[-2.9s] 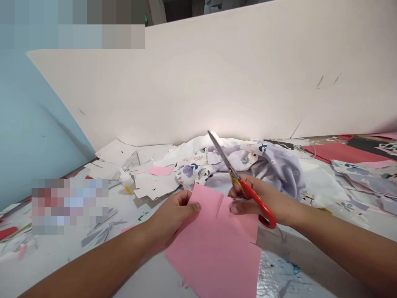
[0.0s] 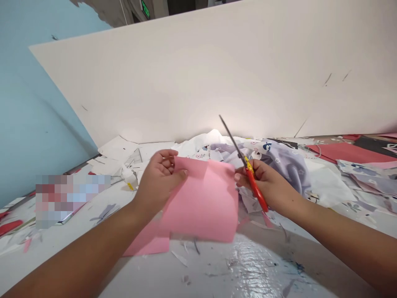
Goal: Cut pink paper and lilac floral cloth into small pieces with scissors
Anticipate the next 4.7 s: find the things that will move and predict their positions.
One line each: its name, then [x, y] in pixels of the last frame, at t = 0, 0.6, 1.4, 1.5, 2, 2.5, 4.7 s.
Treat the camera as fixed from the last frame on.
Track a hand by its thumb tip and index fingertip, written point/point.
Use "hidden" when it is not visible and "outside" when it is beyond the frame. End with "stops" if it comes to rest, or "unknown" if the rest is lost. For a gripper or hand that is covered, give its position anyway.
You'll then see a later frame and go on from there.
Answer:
red and yellow handled scissors: [247, 168] [242, 179] [240, 189] [240, 189] [239, 189] [238, 190] hidden
large pink paper sheet with a slit: [202, 200] [209, 203] [206, 215] [207, 215] [207, 210] [206, 209] [209, 191]
small lilac floral cloth piece: hidden [213, 212] [229, 222] [230, 222] [235, 244] [237, 244] hidden
left hand: [187, 169]/[177, 156] [224, 265]/[223, 274] [221, 287]/[234, 290] outside/[239, 287] [224, 283]/[239, 244] [226, 285]/[239, 244] [188, 186]/[191, 187]
right hand: [232, 176]/[244, 176] [234, 185]/[235, 191] [232, 201]/[245, 200] [232, 203]/[246, 200] [240, 209]/[249, 207] [241, 210]/[249, 206] unknown

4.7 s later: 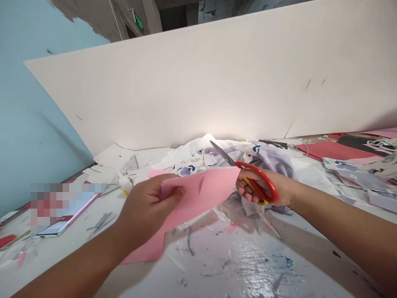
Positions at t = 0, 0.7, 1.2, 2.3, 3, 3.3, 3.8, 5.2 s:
red and yellow handled scissors: hidden [238, 175] [239, 175] [241, 171] [241, 171] [251, 160] [262, 156] [229, 190]
large pink paper sheet with a slit: [200, 193] [207, 222] [205, 221] [215, 218] [210, 221] [211, 223] [211, 224] [203, 204]
small lilac floral cloth piece: hidden hidden hidden hidden [232, 184] [229, 177] [235, 185] [221, 226]
left hand: [181, 189]/[184, 191] [191, 195]/[193, 195] [187, 196]/[188, 199] [183, 189]/[185, 185] [184, 198]/[181, 196] [185, 198]/[179, 198] [184, 198]/[185, 192] [206, 231]/[210, 205]

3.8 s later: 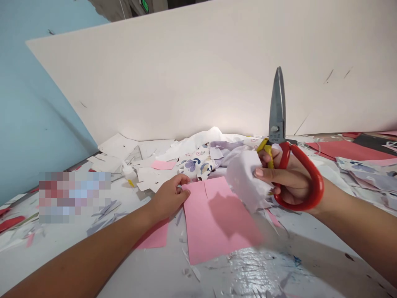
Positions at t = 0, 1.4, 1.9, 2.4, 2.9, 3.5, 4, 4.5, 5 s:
red and yellow handled scissors: [281, 149] [240, 184] [243, 191] [237, 195] [239, 182] stops
large pink paper sheet with a slit: [218, 219] [213, 197] stops
small lilac floral cloth piece: [247, 180] [230, 221] [215, 222] [218, 228] [216, 228] [220, 229] [228, 228] [221, 241] [221, 241]
small pink paper rectangle: [155, 237] [155, 237] [155, 237] [155, 237] [155, 237] [155, 237] [155, 237] [155, 237] [139, 242]
left hand: [189, 190]/[190, 185] [212, 224]/[217, 199] [200, 212]/[195, 207] [198, 222]/[193, 217] [195, 220]/[189, 213] [205, 222]/[203, 224] [228, 267]/[229, 216] [205, 215]/[218, 208] [142, 232]/[156, 223]
right hand: [253, 171]/[270, 164] [236, 210]/[245, 201] [247, 211]/[248, 204] [250, 212]/[250, 206] [243, 198]/[241, 193] [237, 197]/[240, 193] stops

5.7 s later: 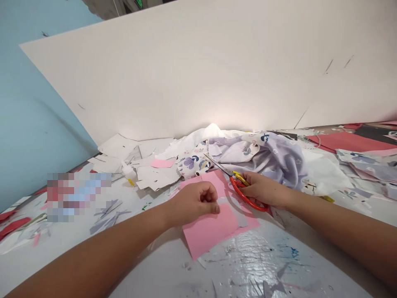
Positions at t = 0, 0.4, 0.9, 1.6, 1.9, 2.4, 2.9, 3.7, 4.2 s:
red and yellow handled scissors: [234, 179] [235, 178] [234, 179] [236, 177] [237, 174] [235, 175] [237, 173] [242, 170] [239, 169]
small pink paper rectangle: [210, 228] [220, 217] [218, 218] [222, 217] [223, 217] [221, 218] [219, 217] [216, 217] [216, 217]
left hand: [222, 209]/[214, 202] [227, 202]/[224, 199] [217, 200]/[219, 205] [210, 218]/[216, 209] [212, 217]/[215, 202] [207, 206]/[209, 201] [208, 212]/[208, 207] [196, 197]/[199, 196] [186, 188]/[188, 187]
right hand: [238, 193]/[238, 188] [241, 194]/[241, 187] [242, 194]/[242, 186] [242, 193]/[239, 184] [241, 191]/[240, 185] [241, 193]/[237, 186] [236, 188]/[237, 185] [238, 182]/[245, 180] [236, 183]/[242, 180]

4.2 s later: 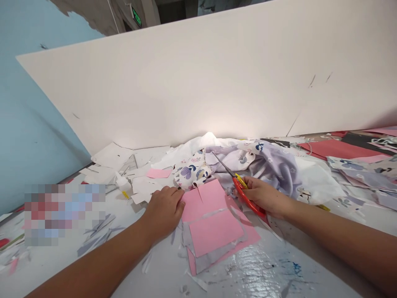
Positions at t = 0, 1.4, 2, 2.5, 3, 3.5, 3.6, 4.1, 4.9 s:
small lilac floral cloth piece: [217, 254] [214, 258] [192, 248] [192, 248] [192, 246] [219, 193] [229, 181] [219, 241] [229, 247]
small pink paper rectangle: [215, 232] [206, 240] [177, 222] [195, 199] [160, 253] stops
left hand: [183, 201]/[186, 198] [196, 238]/[187, 233] [169, 210]/[160, 219] [188, 211]/[198, 202] [188, 210]/[193, 217] [205, 182]/[217, 176] [209, 186]/[219, 187] [177, 244]/[196, 254] [219, 248]/[240, 233]
right hand: [234, 194]/[240, 191] [236, 203]/[234, 193] stops

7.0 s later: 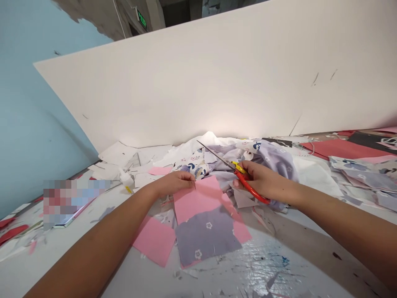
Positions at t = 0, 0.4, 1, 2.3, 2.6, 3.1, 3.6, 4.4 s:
red and yellow handled scissors: [236, 171] [243, 170] [235, 179] [254, 167] [245, 198] [246, 187] stops
large pink paper sheet with a slit: [207, 205] [206, 206] [203, 191] [187, 169] [182, 164] stops
small lilac floral cloth piece: [207, 235] [207, 235] [205, 216] [214, 207] [212, 201] [209, 198] [208, 202] [206, 217]
left hand: [196, 185]/[193, 188] [196, 187]/[192, 191] [192, 171]/[190, 176] [209, 184]/[207, 174] [206, 188]/[205, 170] [201, 177]/[205, 166] [197, 187]/[195, 169] [195, 200]/[193, 206]
right hand: [233, 186]/[243, 179] [240, 187]/[254, 181] [227, 194]/[236, 186] [232, 178]/[239, 182] [235, 197]/[244, 196] [229, 202]/[209, 200] [227, 214]/[225, 212] [216, 198]/[220, 201]

